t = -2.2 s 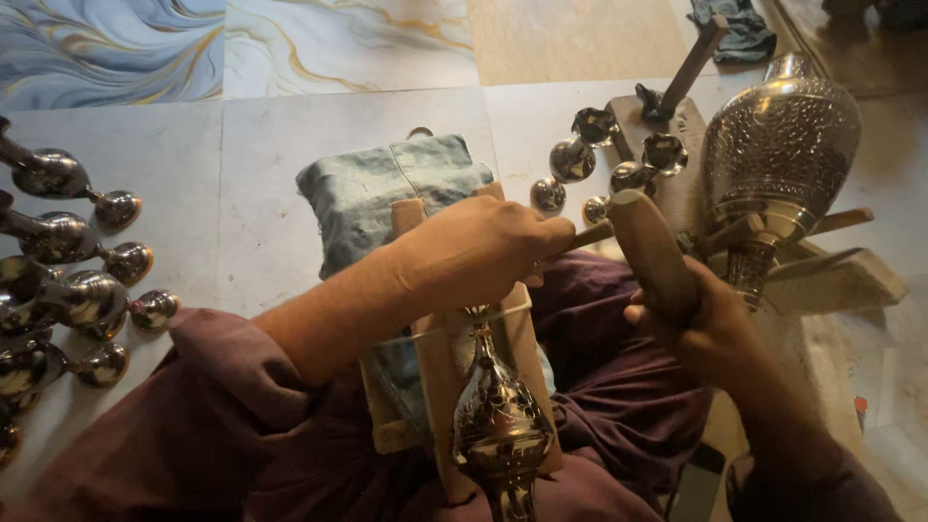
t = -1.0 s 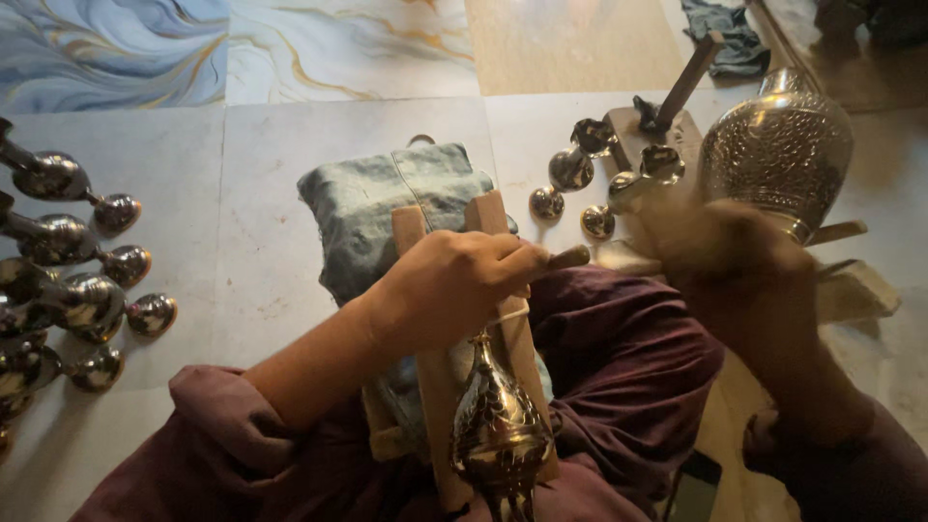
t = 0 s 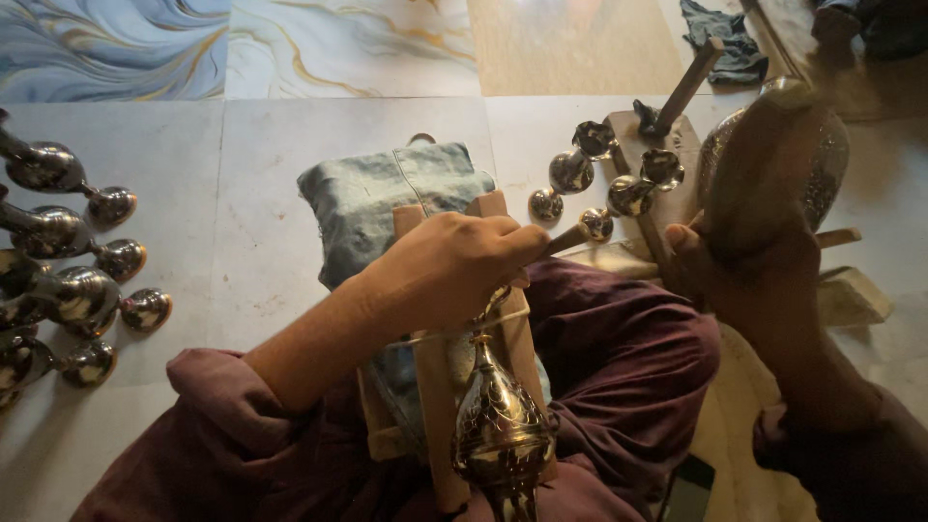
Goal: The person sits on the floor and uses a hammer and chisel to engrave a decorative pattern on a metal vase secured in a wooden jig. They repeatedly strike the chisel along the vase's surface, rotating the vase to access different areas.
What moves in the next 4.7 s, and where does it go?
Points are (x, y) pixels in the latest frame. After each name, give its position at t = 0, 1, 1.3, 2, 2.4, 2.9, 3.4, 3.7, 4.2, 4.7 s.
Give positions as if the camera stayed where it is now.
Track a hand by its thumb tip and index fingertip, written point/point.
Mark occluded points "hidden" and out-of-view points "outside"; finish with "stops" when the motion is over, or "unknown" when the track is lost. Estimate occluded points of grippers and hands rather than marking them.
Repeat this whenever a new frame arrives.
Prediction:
wooden striking stick: (754, 196) (707, 231) (710, 200) (669, 205) (669, 185) (654, 170) (613, 185) (614, 156) (572, 155) (513, 192)
small engraving chisel: (548, 248) (502, 270) (507, 259) (472, 279) (469, 268) (449, 273) (435, 296) (420, 274) (410, 279) (402, 307)
left hand: (510, 275)/(526, 252) (505, 294)/(495, 275) (494, 283)/(490, 267) (482, 300)/(470, 263) (470, 284)/(466, 256) (462, 291)/(453, 265) (457, 305)/(439, 297) (440, 296)/(427, 278) (429, 290)/(416, 283) (429, 305)/(422, 302)
right hand: (669, 235)/(708, 217) (682, 254)/(706, 185) (672, 230)/(709, 185) (658, 216)/(657, 160) (658, 222)/(665, 144) (644, 195)/(635, 134) (593, 194)/(580, 153) (611, 183)/(612, 129) (548, 183)/(547, 132) (505, 200)/(472, 162)

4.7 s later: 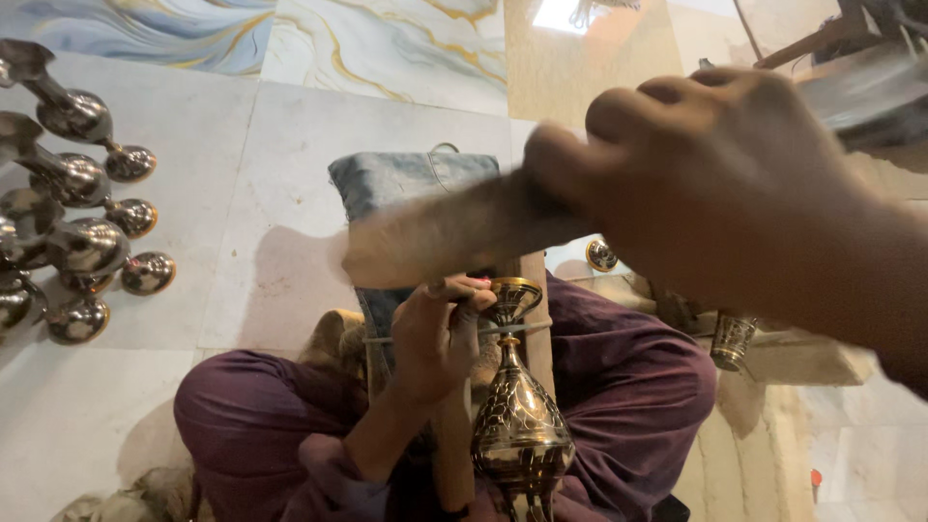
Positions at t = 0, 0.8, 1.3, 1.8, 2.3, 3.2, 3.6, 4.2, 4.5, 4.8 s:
wooden striking stick: (609, 186) (619, 135) (534, 183) (522, 147) (542, 130) (560, 100) (501, 204) (692, 217) (737, 262) (742, 310)
small engraving chisel: (455, 291) (445, 265) (442, 293) (426, 275) (425, 277) (432, 291) (454, 294) (496, 281) (547, 283) (554, 297)
left hand: (481, 293)/(476, 289) (469, 275)/(459, 272) (475, 295)/(466, 293) (455, 282)/(442, 274) (456, 281)/(441, 275) (463, 296)/(445, 282) (484, 297)/(475, 285) (499, 298)/(499, 276) (534, 300)/(552, 270) (540, 301)/(555, 285)
right hand: (597, 193)/(577, 153) (558, 163)/(541, 110) (530, 197)/(500, 158) (516, 168)/(486, 117) (479, 188)/(459, 139) (480, 210)/(415, 151) (508, 226)/(476, 170) (675, 233)/(688, 178) (716, 270)/(744, 219) (708, 306)/(761, 261)

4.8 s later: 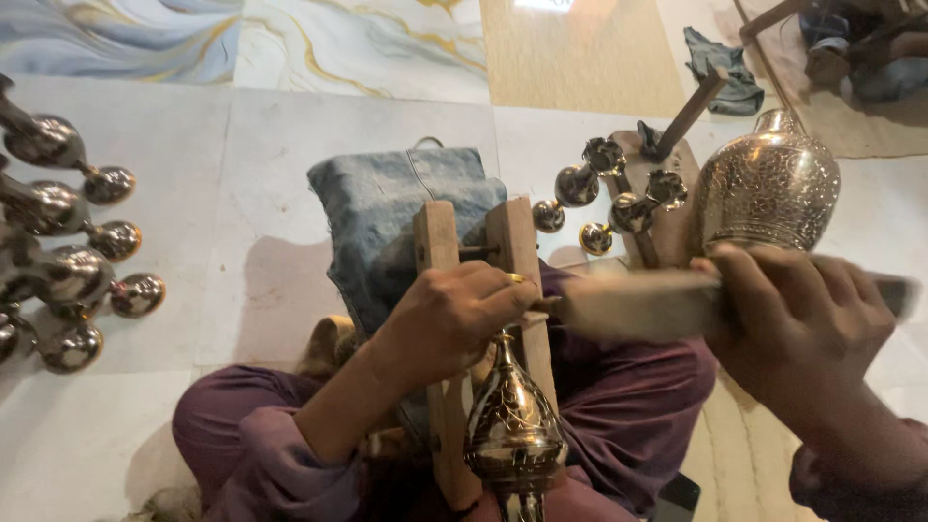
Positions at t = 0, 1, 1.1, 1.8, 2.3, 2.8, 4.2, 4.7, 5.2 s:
small engraving chisel: (534, 304) (443, 330) (460, 326) hidden hidden hidden (451, 161) (368, 244) (392, 341)
small engraved metal vase: (513, 431) (513, 431) (513, 426) (690, 127) (585, 65) (522, 80) (531, 177) stops
small smooth metal vase: (72, 276) (72, 276) (72, 276) (72, 276) (53, 263) (70, 262) (486, 270) (513, 281) (513, 281)
pale elastic cord: (458, 337) (458, 337) (483, 330) (444, 300) (444, 300) (444, 300) (476, 364) (516, 356) (516, 356)
left hand: (520, 309)/(534, 293) (439, 354)/(438, 326) (448, 354)/(448, 322) (42, 252)/(23, 231) (23, 248)/outside outside (475, 155)/(467, 149) (389, 211)/(394, 204) (405, 349)/(400, 332)
right hand: (692, 299)/(739, 251) (549, 464)/(533, 444) (541, 499)/(518, 494) (725, 109)/(753, 93) (571, 31)/outside (514, 43)/(539, 7) (521, 350)/(531, 344) (557, 362)/(562, 334) (511, 406)/(502, 399)

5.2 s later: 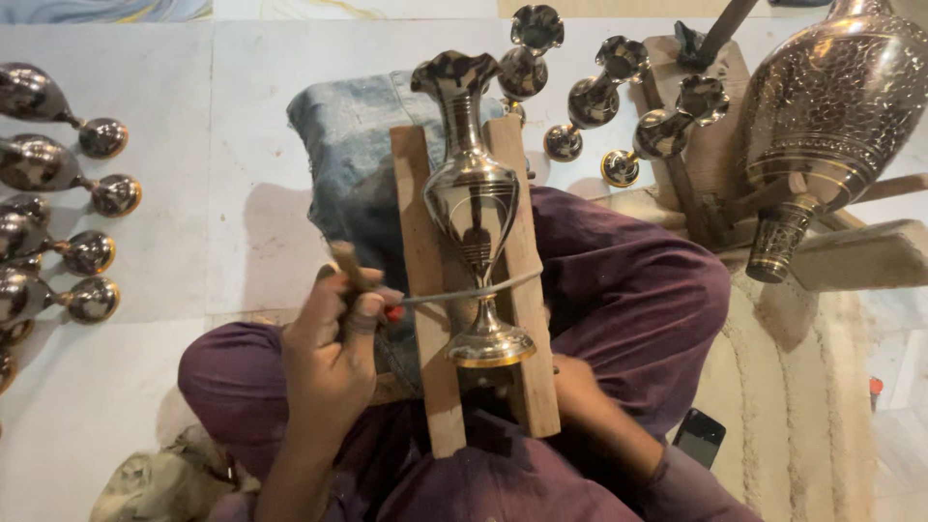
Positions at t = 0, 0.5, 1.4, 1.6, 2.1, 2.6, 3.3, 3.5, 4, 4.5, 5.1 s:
wooden striking stick: hidden (621, 417) (745, 195) (705, 125) (652, 105) (737, 240) (703, 121) (614, 102) (558, 65) (712, 110) (707, 257)
small engraving chisel: (362, 283) (412, 187) (440, 196) (426, 208) (444, 209) (573, 203) (480, 175) (430, 211) (428, 210) (474, 192) (579, 222)
left hand: (376, 292)/(372, 272) (456, 207)/(437, 198) (482, 213)/(440, 184) (473, 215)/(444, 213) (477, 210)/(451, 191) (510, 200)/(555, 183) (502, 200)/(496, 160) (465, 211)/(435, 190) (472, 215)/(454, 216) (498, 220)/(478, 195) (503, 222)/(563, 206)
right hand: (520, 349)/(512, 342) (592, 411)/(599, 380) (736, 285)/(762, 176) (750, 186)/(721, 59) (675, 136)/(617, 44) (727, 269)/(786, 193) (728, 163)/(752, 42) (623, 141)/(597, 15) (613, 117)/(599, 21) (729, 132)/(657, 47) (686, 280)/(759, 242)

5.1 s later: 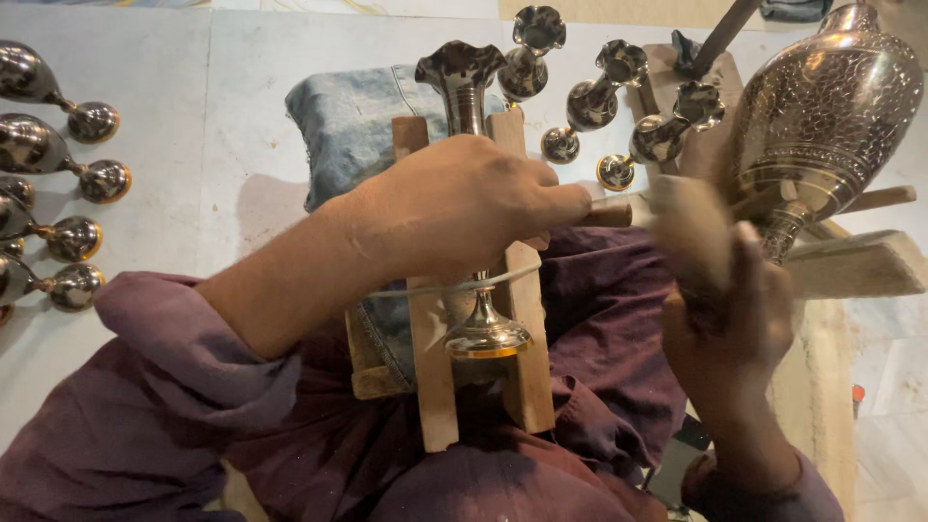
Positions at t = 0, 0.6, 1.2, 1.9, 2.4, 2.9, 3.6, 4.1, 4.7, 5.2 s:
wooden striking stick: (703, 254) (811, 175) (684, 91) (433, 141) (576, 41) (586, 49) (742, 161) (773, 169) (760, 176) (786, 106)
small engraving chisel: (583, 215) (540, 176) (449, 185) (437, 235) (420, 191) (446, 174) (569, 152) (562, 159) (585, 174) (525, 151)
left hand: (507, 212)/(568, 198) (512, 203)/(527, 172) (482, 205)/(456, 185) (452, 234)/(441, 227) (464, 192)/(439, 194) (484, 182)/(453, 187) (541, 190)/(540, 161) (529, 186)/(547, 164) (534, 202)/(533, 175) (507, 182)/(517, 155)
right hand: (682, 277)/(754, 240) (726, 221)/(766, 176) (713, 138)/(678, 23) (463, 156)/(446, 50) (645, 67)/outside (669, 47)/outside (726, 167)/(774, 153) (707, 182)/(772, 163) (705, 184)/(742, 182) (710, 145)/(760, 101)

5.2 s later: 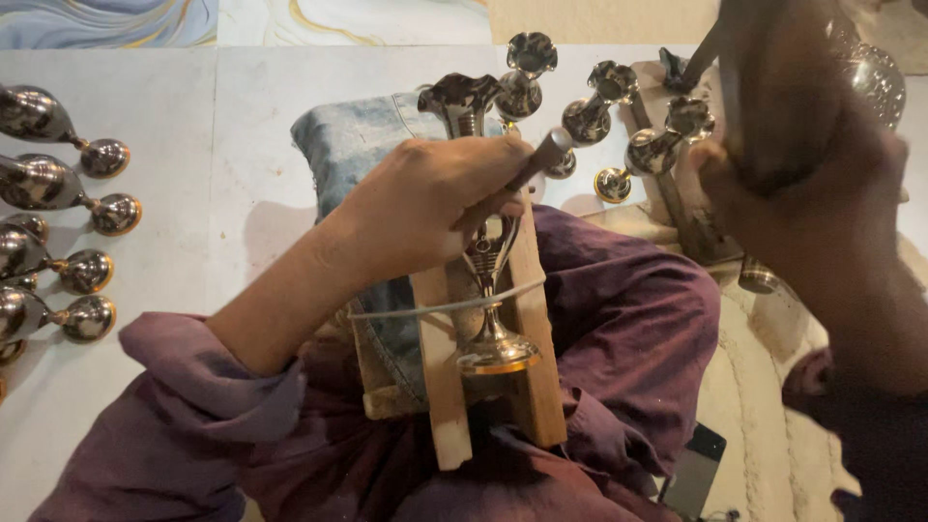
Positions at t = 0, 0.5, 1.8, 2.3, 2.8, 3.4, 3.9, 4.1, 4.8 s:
wooden striking stick: (776, 116) (624, 61) (814, 189) (748, 133) (616, 96) (333, 129) (258, 214) (254, 106) (498, 126)
small engraving chisel: (528, 170) (443, 184) (560, 230) (516, 204) (459, 195) (403, 225) (413, 232) (419, 236) (442, 233)
left hand: (511, 199)/(520, 174) (472, 200)/(445, 197) (491, 241)/(542, 219) (497, 216)/(518, 198) (473, 217)/(460, 198) (438, 231)/(421, 234) (427, 253)/(397, 234) (455, 232)/(438, 228) (481, 233)/(468, 241)
right hand: (705, 156)/(751, 113) (668, 113)/(702, 66) (714, 189)/(746, 182) (713, 156)/(716, 117) (655, 108)/(655, 82) (520, 482)/(502, 459) (519, 482)/(496, 456) (536, 457)/(515, 429) (694, 144)/(691, 111)

